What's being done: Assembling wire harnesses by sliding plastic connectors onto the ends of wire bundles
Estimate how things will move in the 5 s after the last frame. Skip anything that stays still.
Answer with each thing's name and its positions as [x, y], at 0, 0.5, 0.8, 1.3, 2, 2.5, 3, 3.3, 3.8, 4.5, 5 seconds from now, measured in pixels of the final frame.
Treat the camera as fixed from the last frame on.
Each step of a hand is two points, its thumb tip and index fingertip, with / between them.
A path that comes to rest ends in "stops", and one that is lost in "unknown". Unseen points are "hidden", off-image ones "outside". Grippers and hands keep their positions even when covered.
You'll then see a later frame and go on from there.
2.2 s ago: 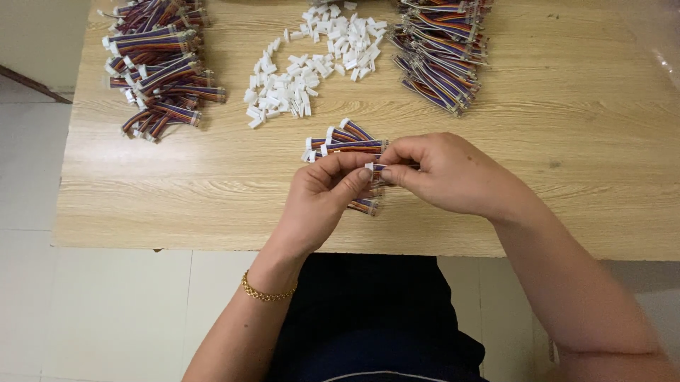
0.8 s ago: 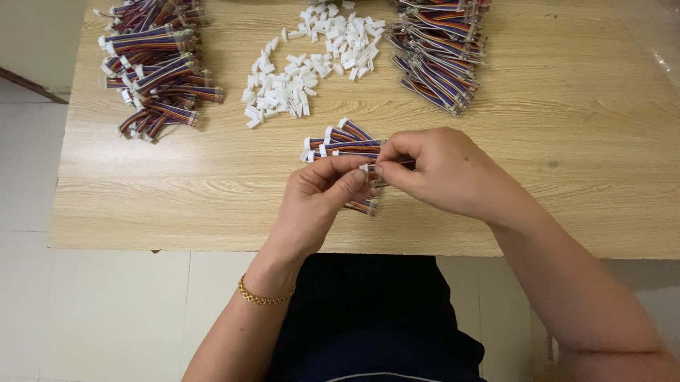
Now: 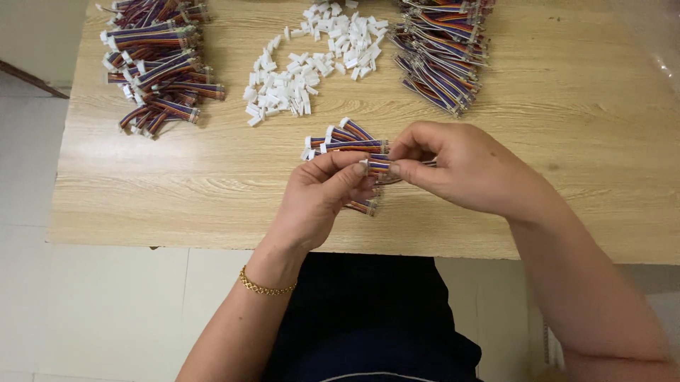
multicolored wire harness with white connector: [385, 167] [386, 168] [382, 168] [381, 169] [383, 168] [384, 171] [384, 173] [381, 172] [382, 173] [380, 163] [391, 144]
right hand: [402, 167]/[393, 162] [390, 174]/[393, 168] [386, 176]/[400, 194] [393, 168]/[398, 185] [390, 172]/[407, 193] [388, 176]/[394, 173] [396, 177]/[399, 184] [385, 177]/[393, 179] [387, 175]/[391, 182] [387, 166]/[386, 172] [409, 163]/[412, 171]

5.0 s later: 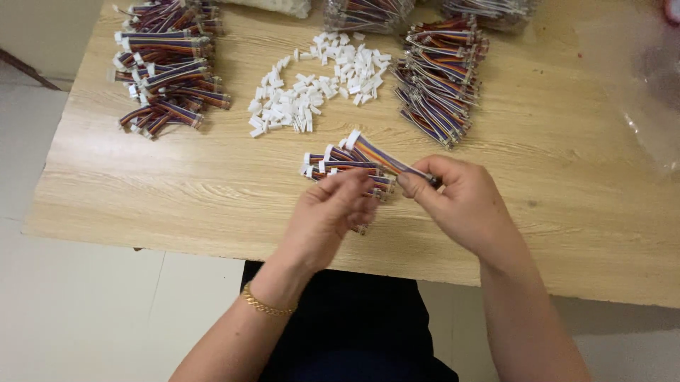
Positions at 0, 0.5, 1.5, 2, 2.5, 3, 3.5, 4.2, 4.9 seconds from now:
multicolored wire harness with white connector: [389, 162] [391, 175] [382, 174] [383, 182] [381, 184] [379, 186] [381, 179] [378, 174] [376, 173]
left hand: [358, 182]/[367, 175] [354, 172]/[357, 177] [368, 184]/[372, 186] [366, 178]/[369, 170] [355, 185]/[360, 180] [359, 190]/[368, 172] [361, 184]/[367, 167] [362, 179]/[366, 165] [359, 177]/[365, 161]
right hand: [404, 181]/[406, 189] [407, 196]/[407, 204] [379, 189]/[381, 192] [379, 197]/[383, 202] [375, 210]/[380, 219] [382, 194]/[391, 206] [384, 187]/[397, 200] [380, 180]/[392, 191] [378, 184]/[380, 183]

